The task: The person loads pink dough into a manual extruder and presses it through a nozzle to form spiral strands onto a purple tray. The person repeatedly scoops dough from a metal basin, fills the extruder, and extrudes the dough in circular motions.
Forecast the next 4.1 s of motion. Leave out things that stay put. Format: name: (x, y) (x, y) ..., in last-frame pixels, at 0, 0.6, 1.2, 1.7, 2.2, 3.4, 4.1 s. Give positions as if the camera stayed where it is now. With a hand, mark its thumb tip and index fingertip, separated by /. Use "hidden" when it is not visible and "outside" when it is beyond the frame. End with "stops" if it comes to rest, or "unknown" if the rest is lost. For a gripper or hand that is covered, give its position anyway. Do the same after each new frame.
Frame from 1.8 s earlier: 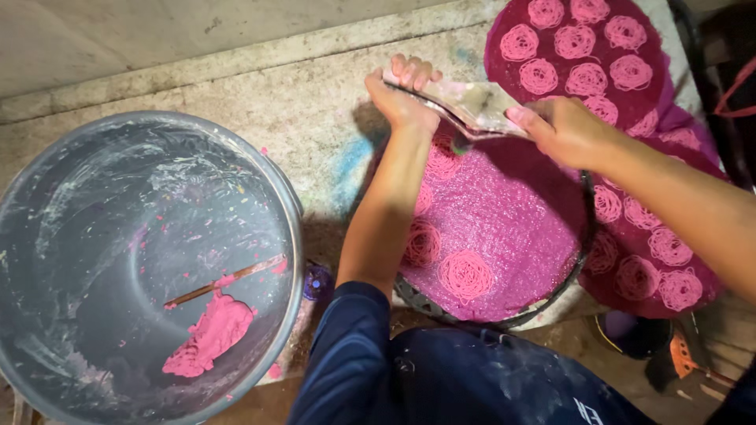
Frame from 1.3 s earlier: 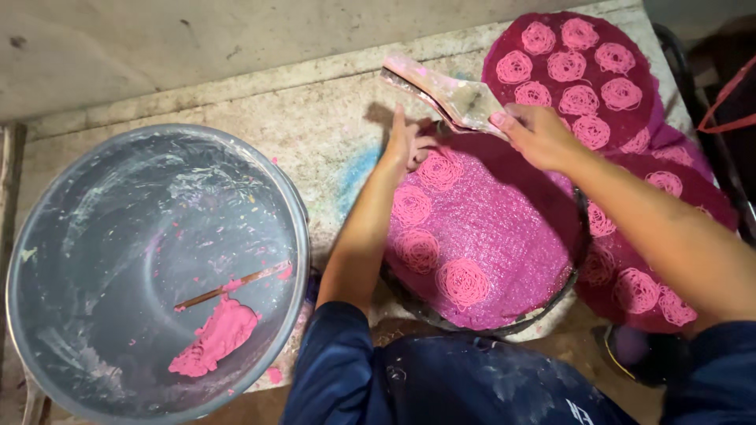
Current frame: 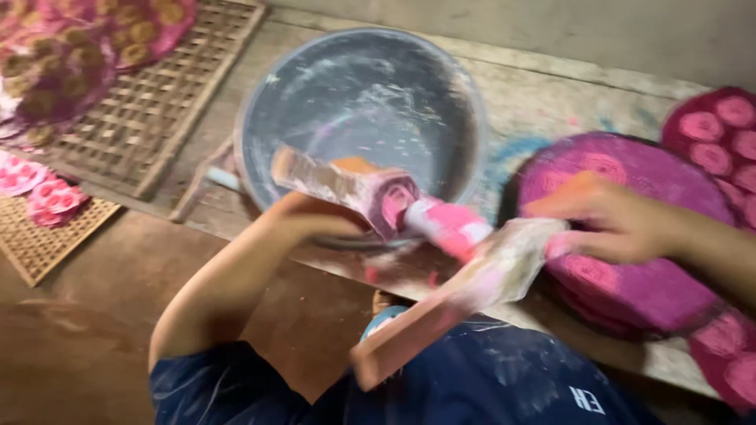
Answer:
extruder barrel with wooden handles and green nozzle: (387, 201) (352, 186) (334, 193) (338, 192) (321, 188) (312, 184) (304, 156)
extruder plunger with wooden handle: (496, 262) (388, 138) (372, 126) (358, 120) (328, 121) (320, 119) (317, 98)
thin wooden spatula: (389, 179) (389, 179) (389, 179) (389, 179) (389, 179) (394, 217) (414, 200)
left hand: (382, 216)/(396, 200) (360, 212)/(375, 202) (351, 214)/(349, 172) (369, 207)/(328, 135) (347, 187)/(337, 169) (335, 179)/(318, 158) (325, 161)/(291, 112)
right hand: (552, 253)/(532, 230) (415, 166)/(394, 106) (409, 130)/(406, 119) (367, 180)/(338, 174) (401, 152)/(383, 150) (409, 235)/(391, 228) (432, 211)/(421, 201)

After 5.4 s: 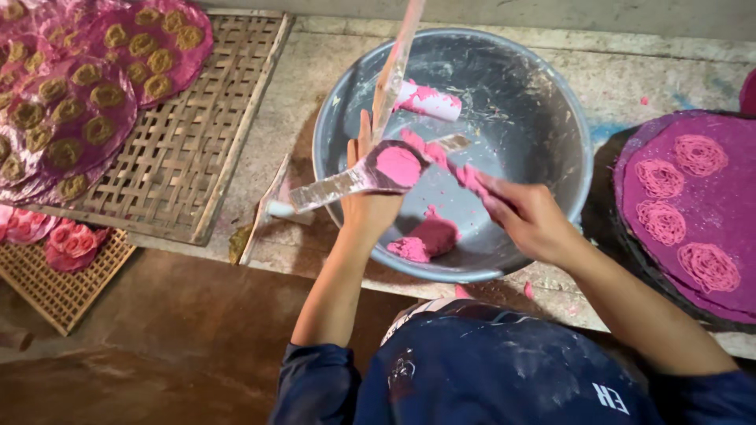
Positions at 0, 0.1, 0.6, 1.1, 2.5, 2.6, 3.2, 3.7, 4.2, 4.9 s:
extruder barrel with wooden handles and green nozzle: (395, 166) (399, 160) (418, 183) (408, 184) (574, 291) (586, 278) outside (735, 235) (675, 230) (664, 227)
extruder plunger with wooden handle: (396, 92) (399, 86) (456, 119) (459, 127) (665, 345) (718, 323) outside outside (738, 213) (715, 213)
thin wooden spatula: (461, 174) (449, 176) (519, 161) (536, 177) (382, 181) stops
round purple tray: (703, 213) (703, 213) (703, 213) (703, 213) (703, 213) (703, 213) (656, 222) (658, 203) stops
left hand: (409, 172)/(397, 140) (411, 169)/(394, 133) (440, 192)/(425, 143) (436, 196)/(424, 151) (624, 325)/(629, 294) (645, 337)/(650, 301) (561, 260)/(531, 219) (595, 140)/(593, 114) (616, 134)/(635, 132) (592, 135)/(612, 140)
right hand: (484, 201)/(473, 178) (468, 196)/(460, 171) (476, 187)/(472, 178) (466, 204)/(462, 187) (671, 351)/(675, 305) (692, 342)/(715, 277) outside outside outside/(740, 292) outside/(746, 300)

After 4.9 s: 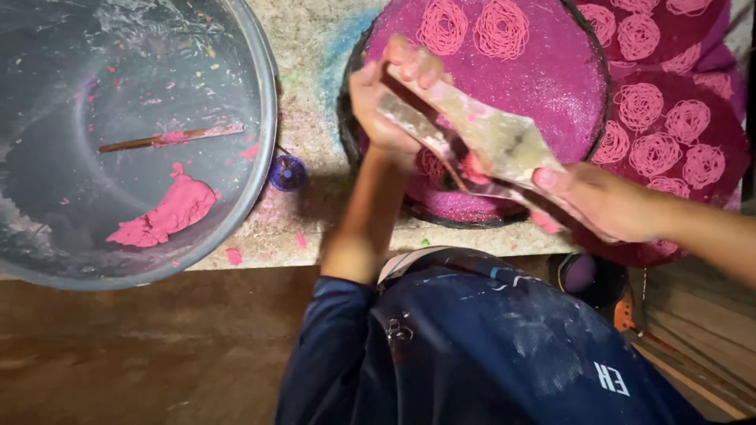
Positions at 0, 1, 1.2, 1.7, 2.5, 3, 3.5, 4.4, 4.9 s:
extruder barrel with wooden handles and green nozzle: (465, 168) (465, 151) (479, 135) (549, 153) (580, 162) (470, 186) (459, 160) (471, 148) (480, 131)
extruder plunger with wooden handle: (508, 144) (510, 128) (532, 128) (620, 161) (660, 188) (508, 154) (490, 132) (502, 119) (520, 108)
pink dough spiral: (435, 165) (435, 165) (435, 165) (457, 188) hidden hidden hidden hidden hidden
left hand: (373, 63)/(395, 67) (421, 107)/(443, 121) (439, 178)/(441, 147) (465, 202)/(475, 188) (194, 208)/(182, 184) (365, 75)/(396, 93) (352, 57)/(381, 79) (362, 39)/(397, 53) (416, 169)/(414, 133)
right hand: (545, 170)/(541, 220) (544, 163)/(538, 185) (556, 168)/(538, 179) (649, 224)/(565, 176) (679, 243)/(586, 184) (550, 168)/(543, 210) (521, 153)/(532, 183) (536, 139)/(541, 165) (557, 131)/(546, 154)

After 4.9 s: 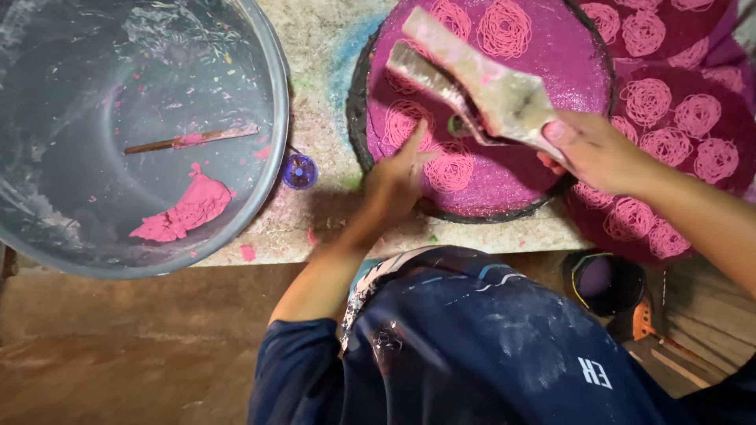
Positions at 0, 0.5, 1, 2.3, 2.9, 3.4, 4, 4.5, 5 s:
extruder barrel with wooden handles and green nozzle: (477, 128) (484, 125) (469, 104) (478, 85) (372, 178) (258, 302) (203, 207) (103, 215) (141, 202)
extruder plunger with wooden handle: (515, 104) (507, 95) (492, 76) (501, 57) (406, 218) (340, 340) (206, 144) (38, 113) (86, 107)
left hand: (416, 167)/(413, 132) (382, 11)/(411, 34) (370, 9)/(392, 28) (424, 65)/(443, 74) (424, 265)/(451, 205) (273, 344)/(277, 290) (237, 229)/(252, 215) (138, 196)/(84, 166) (167, 199)/(134, 164)
right hand: (551, 124)/(542, 149) (544, 107)/(555, 156) (526, 93)/(535, 123) (536, 78)/(535, 83) (462, 250)/(475, 181) (379, 341)/(372, 306) (252, 106)/(189, 94) (147, 194)/(130, 176) (128, 228)/(76, 213)

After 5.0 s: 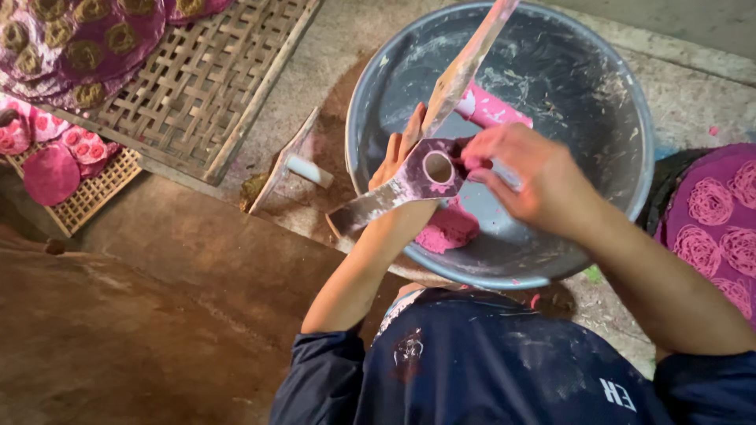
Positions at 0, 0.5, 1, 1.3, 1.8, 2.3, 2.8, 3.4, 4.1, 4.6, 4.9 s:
extruder barrel with wooden handles and green nozzle: (433, 169) (428, 165) (395, 172) (394, 171) (397, 161) (392, 146) (472, 177) (454, 163) (425, 129) (459, 179) (456, 169)
extruder plunger with wooden handle: (455, 94) (459, 90) (409, 96) (408, 92) (410, 89) (406, 78) (526, 127) (506, 94) (446, 62) (523, 137) (522, 121)
thin wooden spatula: (452, 166) (451, 166) (449, 167) (499, 193) (473, 222) (492, 257) (556, 171) (504, 133) (471, 186) (555, 185) (588, 171)
left hand: (449, 175)/(453, 141) (441, 167)/(441, 135) (420, 160)/(397, 128) (429, 156)/(390, 115) (433, 156)/(393, 102) (420, 144)/(384, 96) (493, 187)/(494, 141) (480, 177)/(471, 147) (433, 136)/(406, 70) (467, 192)/(480, 149) (470, 183)/(477, 140)
right hand: (469, 176)/(459, 150) (443, 191)/(441, 176) (463, 177)/(460, 157) (528, 201)/(506, 198) (499, 238)/(468, 229) (526, 266)/(508, 255) (560, 189)/(553, 184) (556, 181)/(545, 154) (500, 209)/(495, 184) (510, 202)/(510, 191) (593, 199)/(572, 172)

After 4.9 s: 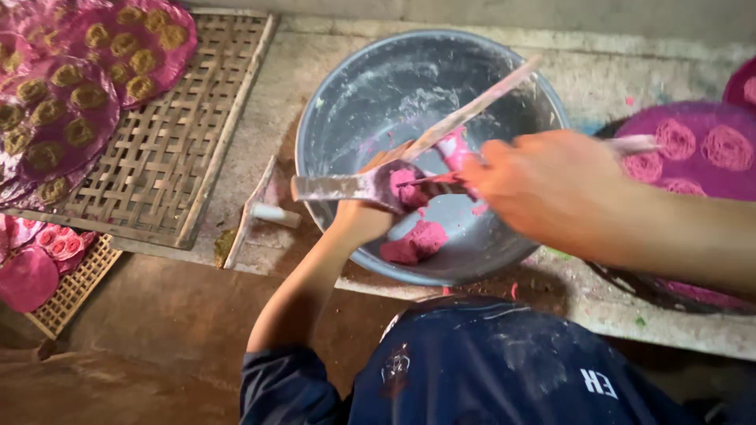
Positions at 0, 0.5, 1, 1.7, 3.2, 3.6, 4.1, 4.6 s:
extruder barrel with wooden handles and green nozzle: (399, 187) (376, 174) (328, 156) (725, 318) outside outside outside outside
extruder plunger with wooden handle: (446, 132) (396, 110) (361, 83) outside outside outside outside outside
thin wooden spatula: (520, 163) (445, 189) (406, 256) (421, 206) stops
pink dough spiral: hidden hidden hidden hidden (752, 254) (752, 254) (752, 254) (697, 280)
left hand: (416, 196)/(411, 157) (397, 170)/(367, 123) (365, 173)/(364, 160) outside (709, 173)/(723, 174) (710, 164)/(726, 169) (716, 154)/(735, 160) (712, 267)/(700, 259)
right hand: (513, 190)/(491, 170) (462, 201)/(450, 174) (445, 266)/(426, 232) outside outside outside outside outside

